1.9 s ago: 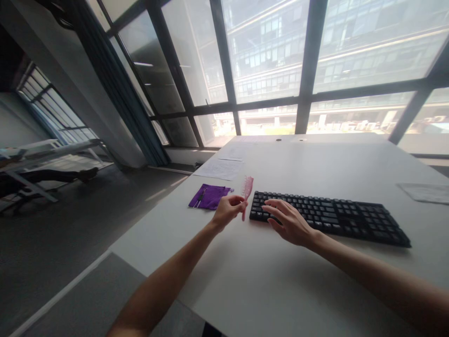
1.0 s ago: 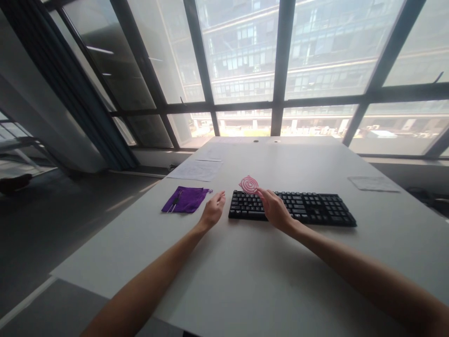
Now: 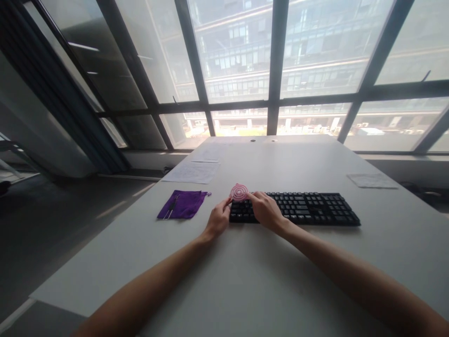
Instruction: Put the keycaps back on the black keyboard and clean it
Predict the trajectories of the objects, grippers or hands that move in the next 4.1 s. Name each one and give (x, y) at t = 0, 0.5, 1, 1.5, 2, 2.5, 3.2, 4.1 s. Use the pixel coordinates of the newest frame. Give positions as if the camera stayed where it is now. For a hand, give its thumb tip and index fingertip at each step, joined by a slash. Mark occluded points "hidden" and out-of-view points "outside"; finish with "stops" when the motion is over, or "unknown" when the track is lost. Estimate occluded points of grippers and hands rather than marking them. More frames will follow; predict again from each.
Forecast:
right hand: (255, 202)/(246, 197) (256, 202)/(247, 197) (257, 202)/(246, 198) (255, 201)/(245, 198) (254, 204)/(247, 203) (254, 206)/(246, 204) stops

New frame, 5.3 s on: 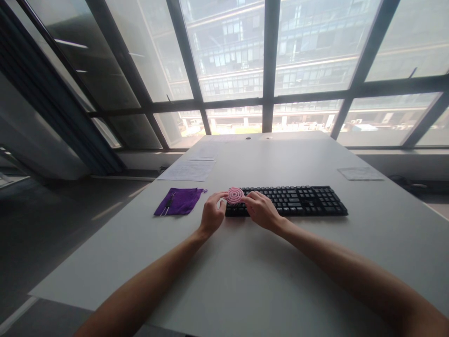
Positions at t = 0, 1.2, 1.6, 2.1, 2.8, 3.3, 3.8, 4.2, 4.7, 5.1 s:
pink lollipop-shaped brush: (235, 196) (236, 199) (235, 201) (235, 201) (237, 202) (235, 205) (233, 207) (235, 201) (238, 198) (239, 195)
left hand: (223, 202)/(230, 195) (235, 204)/(238, 199) (228, 202)/(236, 199) (222, 203)/(234, 200) (223, 204)/(235, 202) (223, 204)/(235, 203) (225, 203)/(236, 202) (226, 202)/(236, 200) stops

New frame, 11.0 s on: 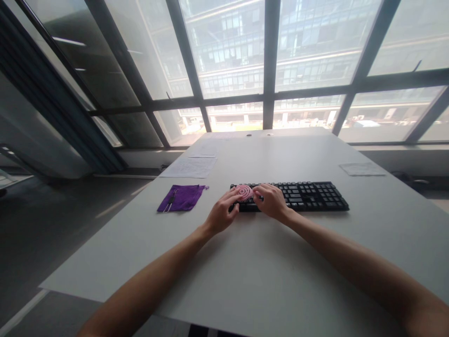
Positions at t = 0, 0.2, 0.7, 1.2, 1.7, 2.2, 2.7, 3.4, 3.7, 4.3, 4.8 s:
right hand: (255, 194)/(253, 194) (254, 193)/(255, 194) (254, 192)/(257, 194) (256, 191)/(259, 194) (256, 192)/(258, 196) (257, 191)/(260, 196) (261, 190)/(263, 195) (263, 187)/(264, 193) (260, 188)/(261, 191) stops

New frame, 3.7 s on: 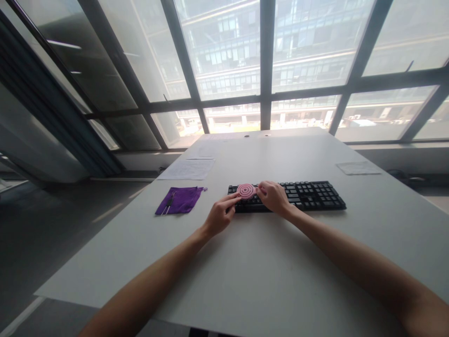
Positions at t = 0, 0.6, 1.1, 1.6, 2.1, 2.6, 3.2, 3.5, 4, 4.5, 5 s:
right hand: (258, 188)/(259, 191) (257, 187)/(260, 191) (257, 187)/(260, 190) (259, 187)/(260, 188) (258, 187)/(259, 189) (263, 197)/(257, 194) (268, 198)/(259, 193) (265, 202)/(255, 197) (269, 198)/(260, 193) stops

